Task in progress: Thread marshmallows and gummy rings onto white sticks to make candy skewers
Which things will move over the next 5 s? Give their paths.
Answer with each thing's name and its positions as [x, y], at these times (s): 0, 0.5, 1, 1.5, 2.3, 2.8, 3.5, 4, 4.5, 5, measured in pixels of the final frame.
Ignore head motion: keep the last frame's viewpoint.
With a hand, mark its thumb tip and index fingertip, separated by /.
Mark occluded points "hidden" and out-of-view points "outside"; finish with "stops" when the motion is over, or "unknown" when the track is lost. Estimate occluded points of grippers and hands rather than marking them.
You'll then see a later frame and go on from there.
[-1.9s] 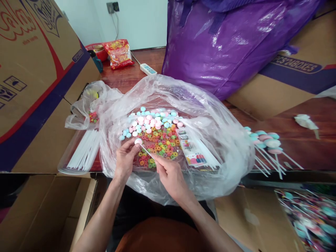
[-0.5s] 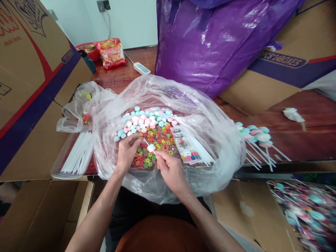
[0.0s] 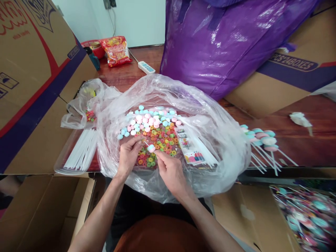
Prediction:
white skewer stick: [153, 150] [150, 156] [152, 152] [152, 152] [155, 151] [155, 151] [154, 151] [154, 152] [148, 156] [148, 157]
pastel marshmallow: [151, 148] [147, 154] [152, 152] [152, 151] [155, 151] [154, 151] [153, 151] [153, 151] [149, 156] [147, 156]
gummy ring: [144, 141] [142, 150] [149, 149] [149, 147] [152, 146] [151, 147] [150, 147] [150, 147] [145, 153] [144, 152]
pastel marshmallow: hidden hidden hidden hidden [136, 140] [140, 142] [142, 148] [142, 149] [135, 142] [138, 146]
left hand: [142, 141]/[143, 137] [145, 151]/[143, 144] [131, 132]/[134, 130] [133, 134]/[141, 128] [137, 142]/[138, 138] [141, 142]/[139, 140] [143, 147]/[144, 147] [144, 153]/[144, 148] [139, 145]/[135, 139] [139, 147]/[140, 141]
right hand: [159, 157]/[150, 151] [156, 159]/[151, 165] [156, 156]/[153, 160] [156, 156]/[153, 160] [159, 156]/[156, 160] [159, 156]/[156, 159] [158, 156]/[155, 160] [158, 156]/[155, 159] [155, 160]/[152, 167] [152, 160]/[151, 168]

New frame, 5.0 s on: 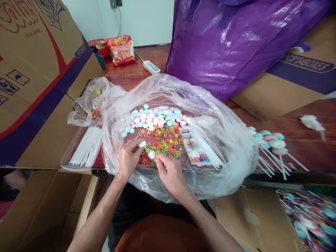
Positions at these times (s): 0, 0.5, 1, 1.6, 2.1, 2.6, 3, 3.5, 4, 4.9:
white skewer stick: [153, 156] [153, 153] [161, 152] [161, 151] [158, 152] [157, 152] [158, 152] stops
pastel marshmallow: [152, 155] [151, 152] [160, 151] [160, 150] [157, 150] [156, 151] [157, 152] [161, 149] [160, 150] [159, 150]
gummy ring: [149, 150] [153, 149] [158, 147] [158, 147] [154, 148] [153, 149] [156, 148] [159, 146] [158, 147] [156, 148]
pastel marshmallow: [142, 144] [148, 148] [155, 145] [155, 144] [151, 144] [150, 146] [154, 148] [157, 144] [155, 144] [154, 145]
gummy ring: hidden hidden hidden hidden [146, 139] [146, 142] [151, 144] [155, 139] [152, 140] [151, 141]
left hand: [143, 145]/[145, 140] [147, 150]/[150, 143] [141, 135]/[144, 135] [142, 134]/[145, 134] [149, 139]/[147, 135] [148, 141]/[144, 139] [156, 145]/[149, 141] [152, 128]/[155, 127] [134, 123]/[134, 125] [140, 128]/[139, 129]
right hand: [157, 159]/[156, 167] [155, 156]/[151, 160] [165, 153]/[163, 160] [165, 153]/[162, 159] [161, 153]/[159, 159] [160, 154]/[159, 161] [162, 155]/[160, 161] [166, 154]/[162, 158] stops

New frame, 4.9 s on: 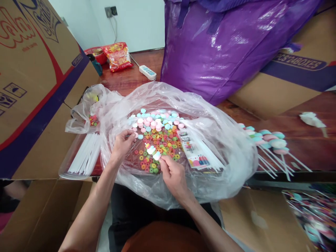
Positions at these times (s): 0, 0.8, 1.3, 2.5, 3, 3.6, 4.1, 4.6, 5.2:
white skewer stick: [158, 156] [157, 156] [157, 157] [155, 157] [160, 154] [274, 146] hidden hidden hidden
white skewer stick: hidden hidden hidden hidden hidden hidden hidden [208, 146] [156, 154]
pastel marshmallow: [135, 134] [141, 141] [142, 143] [147, 145] [150, 144] hidden hidden hidden hidden
left hand: [137, 134]/[136, 135] [141, 141]/[140, 143] [141, 144]/[145, 141] [146, 147]/[149, 142] [147, 145]/[147, 140] [128, 138]/[132, 134] [132, 141]/[134, 137] [138, 126]/[140, 123] [138, 141]/[138, 136]
right hand: [162, 160]/[157, 163] [161, 160]/[157, 162] [160, 159]/[157, 163] [160, 159]/[156, 163] [164, 158]/[159, 161] [277, 143]/[274, 145] [211, 149]/[206, 148] [210, 148]/[207, 150] [167, 161]/[161, 164]

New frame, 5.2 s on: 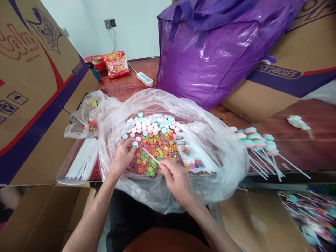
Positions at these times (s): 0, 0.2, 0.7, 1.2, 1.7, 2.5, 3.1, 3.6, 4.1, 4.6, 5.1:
white skewer stick: [153, 157] [148, 158] [147, 160] [152, 157] [156, 156] [151, 156] [147, 163] [163, 155] [160, 156] stops
blue marshmallow: [135, 144] [135, 147] [137, 148] [150, 154] [155, 156] [150, 155] [147, 162] [163, 155] [160, 156] stops
red gummy ring: hidden hidden hidden hidden hidden [143, 148] [144, 159] [160, 151] [158, 152] stops
left hand: [136, 145]/[136, 140] [135, 149]/[137, 144] [138, 151]/[139, 145] [146, 156]/[150, 151] [141, 145]/[146, 144] [143, 147]/[144, 144] [147, 159]/[143, 159] [147, 145]/[149, 143] [99, 126]/[98, 123] [123, 141]/[126, 139] [134, 156]/[136, 155]
right hand: [164, 164]/[158, 168] [158, 165]/[151, 164] [155, 165]/[146, 162] [154, 160]/[148, 165] [161, 162]/[156, 162] [155, 160]/[151, 165] [151, 164]/[147, 170] [167, 160]/[165, 165] [163, 161]/[161, 162] stops

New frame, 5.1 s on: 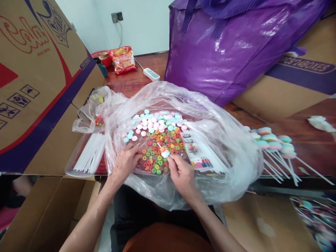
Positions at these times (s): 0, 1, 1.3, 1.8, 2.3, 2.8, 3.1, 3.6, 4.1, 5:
white skewer stick: [166, 154] [165, 154] [165, 153] [165, 154] [165, 154] [165, 155] [164, 155] [164, 155] [164, 155] [157, 160]
blue marshmallow: [165, 153] [164, 154] [165, 153] [165, 154] [165, 154] [164, 154] [164, 155] [163, 154] [164, 155] [155, 158]
red gummy ring: [163, 149] [162, 150] [162, 149] [162, 150] [162, 150] [162, 151] [161, 150] [161, 151] [161, 151] [152, 154]
pink marshmallow: hidden hidden hidden [143, 134] [142, 143] [138, 141] [143, 145] [145, 146] [145, 148] [148, 148]
left hand: [139, 152]/[142, 151] [131, 140]/[135, 137] [135, 138]/[137, 138] [145, 133]/[146, 135] [142, 140]/[140, 143] [137, 140]/[137, 143] [143, 144]/[142, 146] [147, 145]/[146, 148] [144, 150]/[149, 143] [148, 150]/[149, 146]
right hand: [171, 159]/[166, 161] [169, 160]/[165, 160] [170, 159]/[166, 161] [170, 159]/[165, 160] [170, 159]/[165, 159] [169, 160]/[165, 160] [169, 160]/[165, 159] [169, 160]/[164, 160] [169, 160]/[165, 161] [160, 162]/[159, 171]

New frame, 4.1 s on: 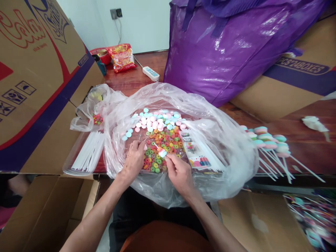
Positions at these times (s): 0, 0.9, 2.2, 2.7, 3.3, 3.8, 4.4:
white skewer stick: [163, 153] [156, 159] [167, 155] [164, 154] [160, 155] [158, 157] [161, 153]
blue marshmallow: [163, 153] [154, 157] [165, 153] [162, 152] [158, 153] [156, 155] [160, 151]
red gummy ring: [160, 149] [151, 152] [163, 150] [160, 149] [155, 150] [153, 151] [158, 149]
pink marshmallow: [144, 147] [147, 146] [161, 147] [158, 146] [152, 148] [150, 149] [156, 146]
left hand: [143, 149]/[148, 142] [147, 148]/[148, 144] [148, 140]/[150, 140] [149, 140]/[149, 139] [150, 144]/[148, 143] [149, 146]/[146, 146] [139, 136]/[140, 136]
right hand: [168, 158]/[164, 159] [159, 160]/[158, 169] [170, 158]/[167, 161] [169, 158]/[163, 157] [166, 158]/[161, 161] [163, 161]/[158, 164] [165, 156]/[162, 160]

